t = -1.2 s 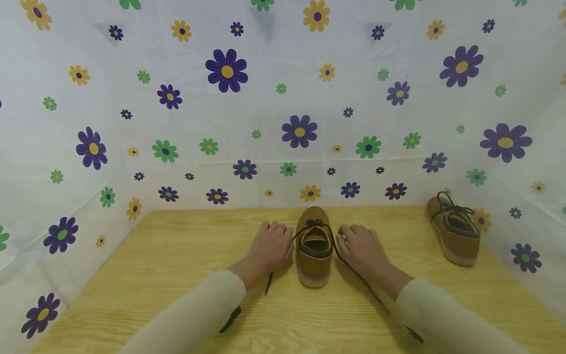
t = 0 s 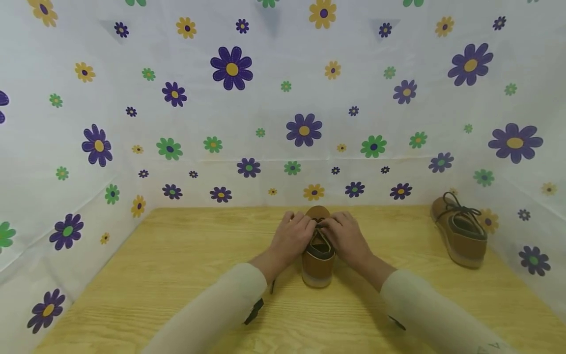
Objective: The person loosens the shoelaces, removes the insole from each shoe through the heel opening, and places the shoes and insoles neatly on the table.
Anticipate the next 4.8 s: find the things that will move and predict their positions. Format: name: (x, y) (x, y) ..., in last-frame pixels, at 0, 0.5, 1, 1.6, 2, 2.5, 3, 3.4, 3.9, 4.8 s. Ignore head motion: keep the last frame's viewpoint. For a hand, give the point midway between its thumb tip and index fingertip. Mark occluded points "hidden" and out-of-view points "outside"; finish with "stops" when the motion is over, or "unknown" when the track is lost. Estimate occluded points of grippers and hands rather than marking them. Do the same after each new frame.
left hand: (302, 222) (302, 222) (299, 221) (299, 222) (298, 222) (297, 222) (296, 224) (294, 221) (291, 221) (289, 223)
right hand: (310, 224) (316, 225) (320, 227) (321, 227) (321, 228) (321, 227) (322, 227) (324, 226) (325, 226) (331, 229)

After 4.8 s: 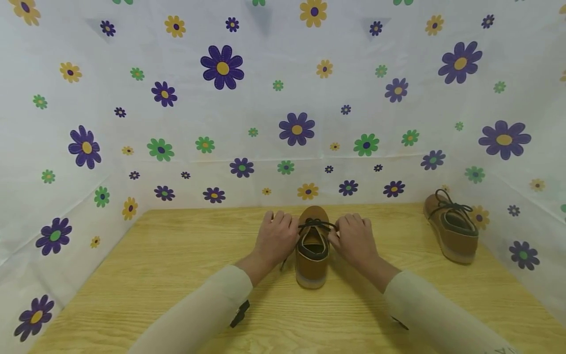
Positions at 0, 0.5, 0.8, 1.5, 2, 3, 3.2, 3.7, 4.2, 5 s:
left hand: (283, 223) (282, 226) (282, 226) (282, 226) (280, 226) (278, 229) stops
right hand: (325, 228) (326, 229) (326, 229) (325, 232) (326, 232) (326, 233) (326, 234) (327, 234) (328, 234) (331, 237)

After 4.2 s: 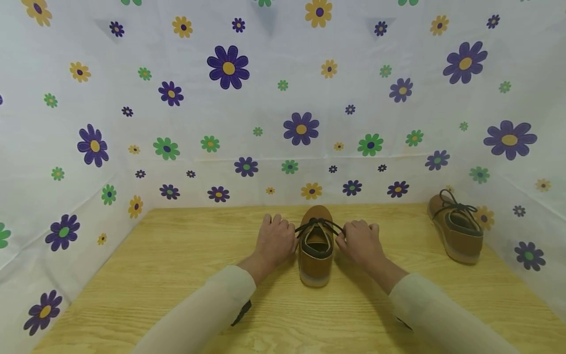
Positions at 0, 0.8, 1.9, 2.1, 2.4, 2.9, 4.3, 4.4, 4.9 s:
left hand: (281, 233) (280, 232) (281, 233) (277, 234) (277, 235) (277, 235) (273, 240) stops
right hand: (332, 234) (335, 237) (337, 238) (334, 238) (337, 238) (335, 240) (339, 240) (340, 242) (341, 247)

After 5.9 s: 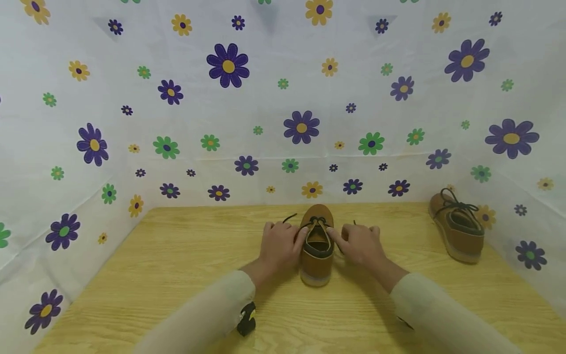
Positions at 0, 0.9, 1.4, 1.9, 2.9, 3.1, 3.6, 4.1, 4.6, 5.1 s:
brown leather shoe: (317, 246) (317, 245) (316, 246) (318, 246) (323, 252) (323, 253) (323, 253) (319, 260) stops
dark shoelace: (317, 221) (319, 220) (317, 223) (317, 223) (326, 219) (325, 219) (320, 238) (315, 259) (318, 266) (318, 266)
left hand: (294, 230) (301, 222) (289, 222) (285, 224) (311, 236) (311, 242) (306, 230) (302, 228) (281, 230) (282, 237)
right hand: (325, 234) (315, 222) (326, 223) (333, 224) (331, 223) (331, 224) (329, 233) (333, 227) (329, 224) (325, 228)

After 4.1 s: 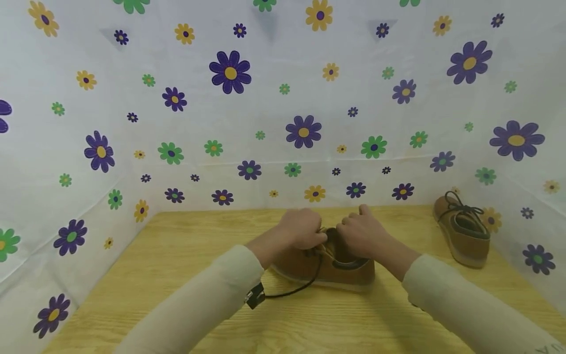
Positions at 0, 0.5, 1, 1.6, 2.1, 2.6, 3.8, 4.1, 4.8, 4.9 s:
left hand: (305, 232) (284, 233) (285, 240) (285, 242) (288, 241) stops
right hand: (336, 230) (331, 228) (328, 232) (325, 234) (320, 238) (322, 242) (326, 243) (326, 246) (324, 242) (324, 242)

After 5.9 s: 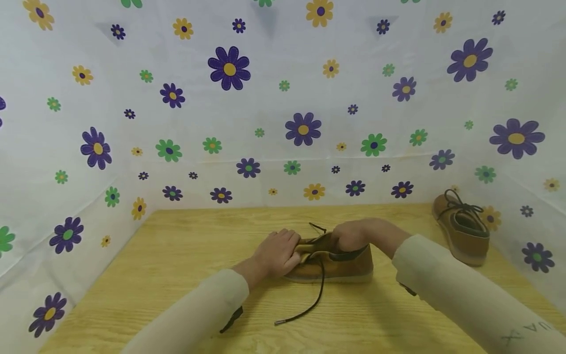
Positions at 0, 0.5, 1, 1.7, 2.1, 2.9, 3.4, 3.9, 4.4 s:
right hand: (323, 245) (325, 245) (326, 247) (326, 239) (336, 243) (331, 247) (331, 246) (325, 248) (324, 243)

